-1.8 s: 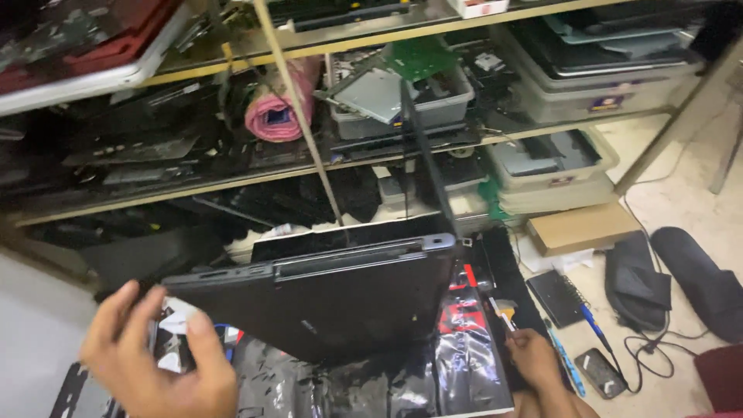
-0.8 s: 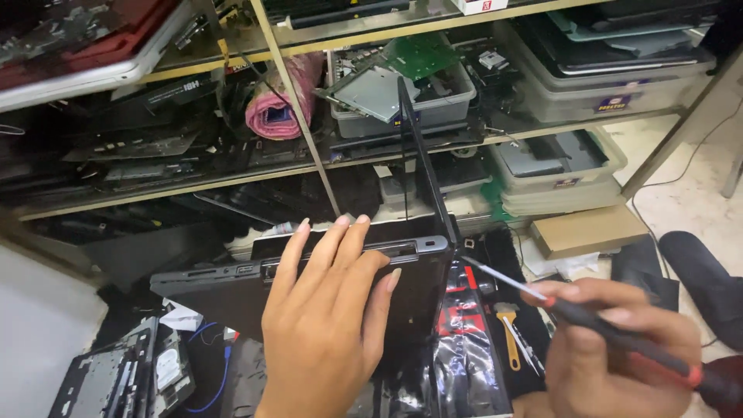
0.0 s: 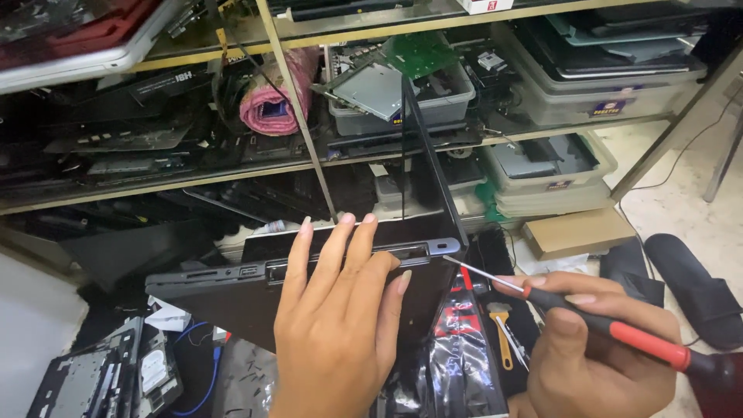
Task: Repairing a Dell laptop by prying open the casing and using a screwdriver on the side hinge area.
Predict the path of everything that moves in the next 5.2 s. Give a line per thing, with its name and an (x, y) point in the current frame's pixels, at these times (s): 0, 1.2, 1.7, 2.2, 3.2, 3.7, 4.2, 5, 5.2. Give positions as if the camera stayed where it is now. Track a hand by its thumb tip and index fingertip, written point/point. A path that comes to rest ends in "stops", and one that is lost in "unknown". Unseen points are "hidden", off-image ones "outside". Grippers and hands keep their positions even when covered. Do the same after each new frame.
black Dell laptop: (352, 286) (358, 286) (362, 283) (360, 282) (358, 286) (363, 289) (375, 282) stops
red and black screwdriver: (592, 322) (563, 340) (592, 333) (557, 320) (516, 319) (558, 329) (566, 314) (577, 290) (579, 288)
left hand: (400, 270)/(391, 270) (385, 261)/(381, 271) (384, 259)/(379, 271) (390, 251)/(382, 267) (397, 249)/(386, 270) (400, 248)/(396, 262) (396, 269)/(390, 284) (389, 273)/(377, 294) (387, 276)/(376, 297)
right hand: (561, 306)/(587, 306) (505, 317)/(536, 312) (492, 289)/(527, 304) (489, 283)/(497, 288) (477, 320)/(478, 283) (503, 293)/(518, 296) (499, 275)/(518, 285) (507, 273)/(527, 273) (505, 267)/(527, 270)

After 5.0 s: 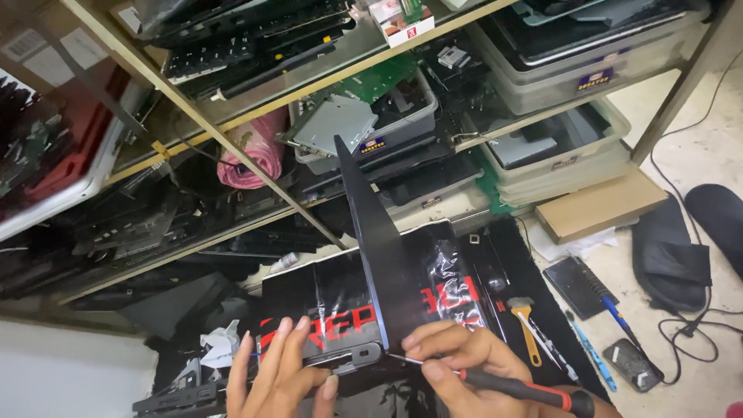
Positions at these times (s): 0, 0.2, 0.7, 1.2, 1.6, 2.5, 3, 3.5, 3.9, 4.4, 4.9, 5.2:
black Dell laptop: (354, 343) (354, 343) (350, 347) (350, 347) (350, 348) (342, 354) (293, 391) (274, 406) (268, 410) (268, 410) (271, 407) (273, 404)
red and black screwdriver: (499, 384) (498, 385) (508, 348) (516, 403) (485, 402) outside outside outside outside outside outside outside
left hand: (327, 372)/(327, 385) (327, 373)/(325, 389) (331, 377)/(331, 392) (330, 373)/(331, 390) (328, 371)/(329, 388) (326, 370)/(326, 379) (321, 376)/(313, 388) (339, 383)/(311, 364) (331, 393)/(313, 395) (333, 388)/(311, 388) (336, 386)/(317, 392) (339, 379)/(319, 393)
right hand: (432, 366)/(447, 370) (425, 364)/(443, 370) (417, 351)/(453, 360) (438, 372)/(464, 380) (427, 375)/(445, 381) (425, 390)/(443, 388) (411, 413)/(405, 378) outside/(421, 394) (403, 415)/outside outside outside outside

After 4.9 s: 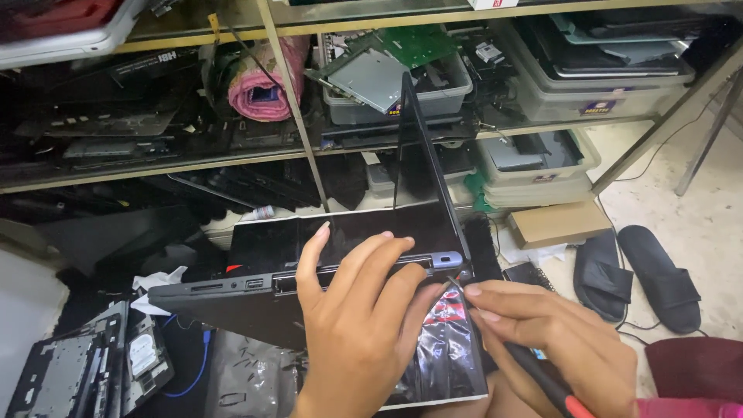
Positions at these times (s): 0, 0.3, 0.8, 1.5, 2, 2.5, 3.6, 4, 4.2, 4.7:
red and black screwdriver: (537, 372) (529, 375) (581, 260) (509, 381) (573, 318) (581, 297) (571, 308) (572, 313) (576, 316) (580, 330)
right hand: (467, 330)/(478, 323) (474, 333)/(477, 325) (468, 277)/(490, 297) (463, 326)/(465, 323) (479, 295)/(472, 298) (463, 284)/(488, 304) (467, 291)/(507, 316) (469, 298)/(509, 316) (474, 298)/(506, 320) (478, 306)/(503, 328)

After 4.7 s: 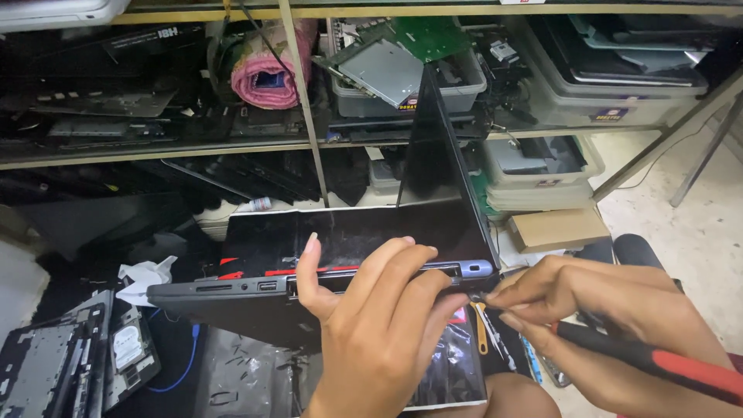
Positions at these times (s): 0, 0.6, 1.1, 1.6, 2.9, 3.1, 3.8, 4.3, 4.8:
red and black screwdriver: (621, 352) (629, 371) (508, 363) (516, 366) (521, 372) (541, 362) (538, 366) (528, 358) (548, 339)
right hand: (505, 319)/(534, 345) (515, 330)/(527, 342) (479, 297)/(483, 283) (489, 314)/(480, 301) (489, 325)/(483, 313) (488, 299)/(490, 296) (482, 302)/(486, 297) (472, 290)/(496, 279) (476, 284)/(469, 254)

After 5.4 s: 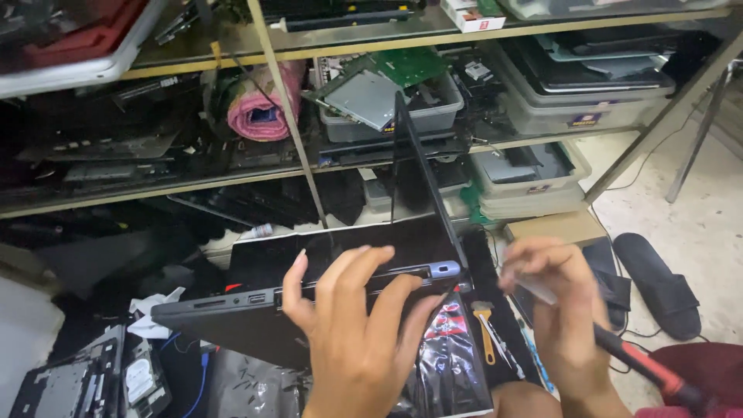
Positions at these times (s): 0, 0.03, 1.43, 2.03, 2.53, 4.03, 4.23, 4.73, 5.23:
black Dell laptop: (362, 302) (364, 301) (359, 297) (355, 299) (354, 300) (352, 298) (359, 297) (373, 296) (387, 294)
red and black screwdriver: (609, 343) (608, 343) (558, 355) (519, 374) (513, 369) (569, 325) (588, 313) (616, 324) (632, 315)
left hand: (439, 286)/(414, 285) (440, 287)/(414, 284) (428, 289)/(412, 283) (438, 290)/(414, 288) (431, 288)/(411, 290) (430, 281)/(410, 284) (437, 284)/(415, 283) (448, 285)/(425, 281) (458, 288)/(431, 282)
right hand: (581, 284)/(529, 277) (596, 295)/(532, 280) (468, 305)/(475, 311) (479, 398)/(463, 320) (473, 361)/(452, 317) (474, 298)/(493, 310) (486, 292)/(505, 299) (505, 291)/(526, 303) (516, 292)/(533, 299)

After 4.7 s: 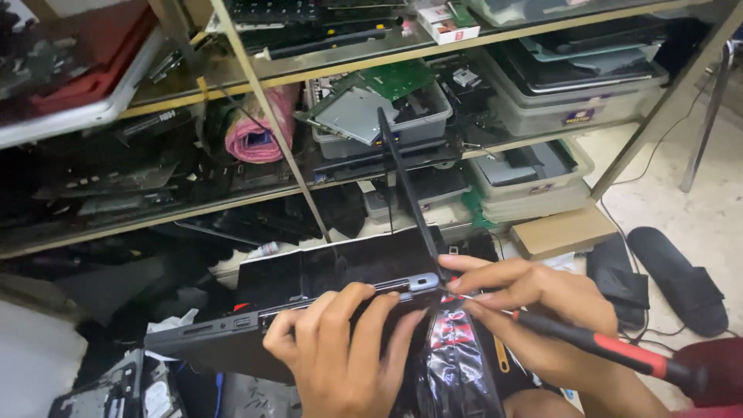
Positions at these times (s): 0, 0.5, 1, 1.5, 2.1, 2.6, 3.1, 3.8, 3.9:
black Dell laptop: (348, 316) (361, 313) (363, 313) (373, 310) (389, 301) (375, 300) (408, 297) (362, 366) (362, 366)
red and black screwdriver: (575, 336) (572, 329) (513, 225) (569, 276) (492, 319) (473, 307) (513, 300) (465, 396) (452, 407)
left hand: (418, 301)/(393, 300) (428, 304)/(400, 300) (432, 305)/(401, 299) (433, 311)/(403, 298) (406, 331)/(381, 317) (354, 321)/(352, 328) (387, 330)/(402, 296) outside/(371, 398) outside
right hand: (468, 306)/(488, 318) (477, 307)/(493, 314) (458, 277)/(467, 288) (488, 284)/(508, 287) (476, 297)/(497, 296) (472, 294)/(495, 290) (474, 301)/(485, 305) (452, 373)/(441, 361) (460, 374)/(443, 354)

